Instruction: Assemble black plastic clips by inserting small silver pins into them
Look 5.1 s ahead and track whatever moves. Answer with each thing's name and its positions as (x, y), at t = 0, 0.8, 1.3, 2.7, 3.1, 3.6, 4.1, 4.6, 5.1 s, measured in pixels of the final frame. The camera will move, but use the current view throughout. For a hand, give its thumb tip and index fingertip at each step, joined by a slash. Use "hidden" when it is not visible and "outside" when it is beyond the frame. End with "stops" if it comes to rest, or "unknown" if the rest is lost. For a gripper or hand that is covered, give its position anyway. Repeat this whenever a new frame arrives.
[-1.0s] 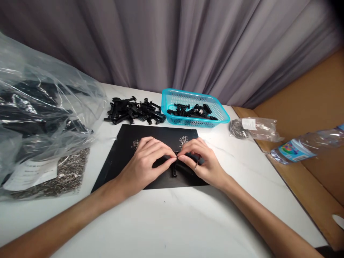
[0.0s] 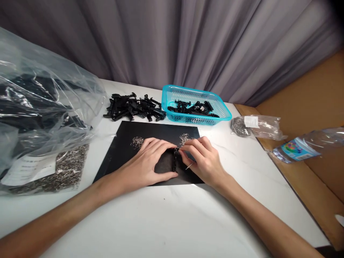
thin metal tool: (189, 166) (182, 168) (182, 168) (194, 162) (192, 164) (184, 147) (181, 150) (181, 151) (181, 147)
right hand: (183, 151)/(179, 152) (180, 153)/(177, 158) (182, 151)/(180, 158) (185, 152)/(179, 150) (182, 155)/(176, 153) (189, 142)/(185, 152) (182, 147)/(179, 155) (181, 148)/(176, 153) (184, 143)/(182, 153)

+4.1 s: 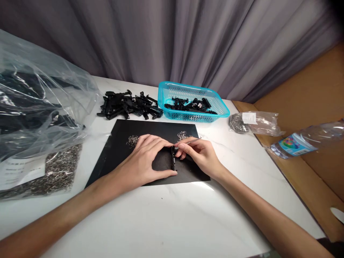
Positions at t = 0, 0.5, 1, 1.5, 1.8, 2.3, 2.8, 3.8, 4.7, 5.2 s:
black plastic clip: (174, 158) (173, 159) (174, 158) (170, 154) (167, 150) (198, 106) hidden hidden hidden hidden
thin metal tool: (178, 148) (178, 149) (179, 145) (175, 150) (172, 148) hidden hidden hidden (128, 174) (145, 158)
left hand: (178, 173)/(174, 150) (178, 173)/(175, 150) (176, 173)/(174, 150) (172, 164)/(167, 146) (165, 160)/(168, 141) (131, 124)/(133, 129) (127, 120)/(130, 136) (139, 127)/(141, 128) (129, 120)/(133, 127) (134, 122)/(135, 128)
right hand: (179, 145)/(176, 153) (179, 146)/(174, 151) (182, 141)/(179, 151) (177, 154)/(176, 160) (171, 154)/(175, 161) (200, 106)/(202, 112) (146, 110)/(144, 114) (137, 119)/(143, 131) (124, 177)/(119, 164) (145, 155)/(139, 160)

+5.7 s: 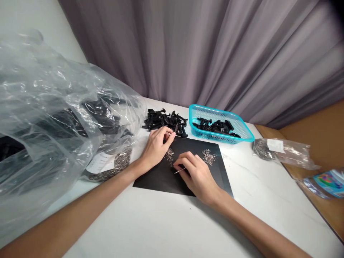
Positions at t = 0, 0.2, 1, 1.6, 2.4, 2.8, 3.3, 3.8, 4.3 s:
black plastic clip: (175, 130) (175, 130) (184, 136) (195, 154) (197, 159) stops
left hand: (174, 134)/(173, 137) (174, 134)/(173, 136) (179, 137)/(180, 137) (189, 159)/(194, 158) (198, 169)/(200, 161) (196, 170)/(200, 147) (192, 167)/(203, 147) stops
right hand: (179, 164)/(175, 166) (175, 171)/(170, 165) (195, 159)/(194, 161) (206, 157)/(203, 155) (207, 157)/(203, 158) (205, 161)/(203, 157) (201, 165)/(200, 167) (199, 168)/(199, 170) (202, 172)/(198, 175)

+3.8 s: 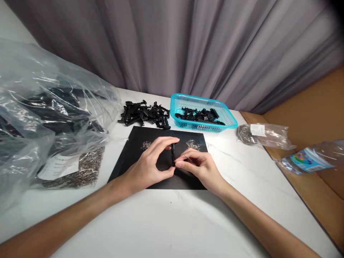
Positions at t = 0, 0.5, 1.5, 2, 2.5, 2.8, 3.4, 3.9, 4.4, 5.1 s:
thin metal tool: hidden hidden hidden (185, 168) (194, 158) (184, 161) (180, 169) (192, 156) (199, 149) (206, 144)
left hand: (171, 164)/(180, 142) (171, 165)/(181, 143) (172, 167)/(179, 146) (168, 166)/(180, 149) (175, 167)/(176, 142) (174, 165)/(176, 142) (170, 170)/(174, 148) (177, 162)/(173, 142) (177, 163)/(174, 142) (179, 165)/(175, 144)
right hand: (177, 164)/(177, 166) (179, 168)/(176, 171) (177, 168)/(179, 169) (172, 171)/(179, 174) (201, 147)/(192, 160) (189, 156)/(186, 161) (186, 166)/(182, 173) (205, 144)/(199, 142) (194, 150)/(189, 147) (183, 154)/(182, 140)

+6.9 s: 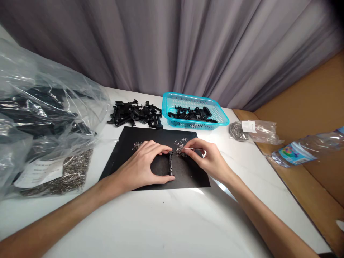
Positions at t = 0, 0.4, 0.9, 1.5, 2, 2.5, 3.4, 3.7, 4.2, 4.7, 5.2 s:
black plastic clip: (170, 164) (171, 164) (171, 166) (172, 166) (171, 165) (172, 165) (172, 165) (172, 165) (172, 165) (166, 157) (192, 113)
thin metal tool: (192, 149) (183, 153) (179, 153) (179, 156) (179, 158) (173, 162) (177, 153) (177, 153) (176, 153) (172, 161) hidden
left hand: (172, 178)/(172, 153) (173, 179)/(170, 155) (174, 180)/(170, 156) (173, 179)/(170, 157) (173, 178)/(170, 157) (173, 177)/(169, 159) (173, 177)/(170, 155) (173, 177)/(171, 156) (173, 178)/(171, 157) (165, 168)/(166, 150) (162, 158)/(162, 155)
right hand: (185, 150)/(184, 151) (177, 154)/(177, 155) (173, 155)/(172, 157) (176, 155)/(174, 158) (178, 155)/(176, 160) (176, 158)/(174, 164) (181, 147)/(178, 152) (181, 148)/(177, 153) (178, 149)/(176, 155) (168, 163)/(171, 162) (191, 114)/(191, 112)

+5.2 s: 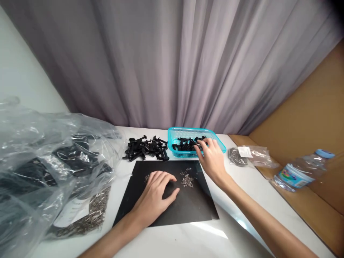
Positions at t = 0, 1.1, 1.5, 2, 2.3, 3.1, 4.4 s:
black plastic clip: hidden (166, 153) (166, 157) (166, 154) (163, 164) (170, 171) (175, 186)
thin metal tool: hidden (169, 171) (168, 169) (167, 168) (166, 167) hidden (190, 187)
left hand: (175, 189)/(175, 186) (161, 170)/(160, 174) (162, 171)/(160, 175) (162, 171)/(161, 175) (162, 170)/(161, 171) (171, 178)/(172, 171) (181, 191)/(175, 185)
right hand: (197, 147)/(196, 144) (172, 164)/(170, 161) (172, 166)/(168, 164) (172, 164)/(166, 153) (172, 164)/(168, 163) (207, 177)/(198, 173) (185, 188)/(180, 189)

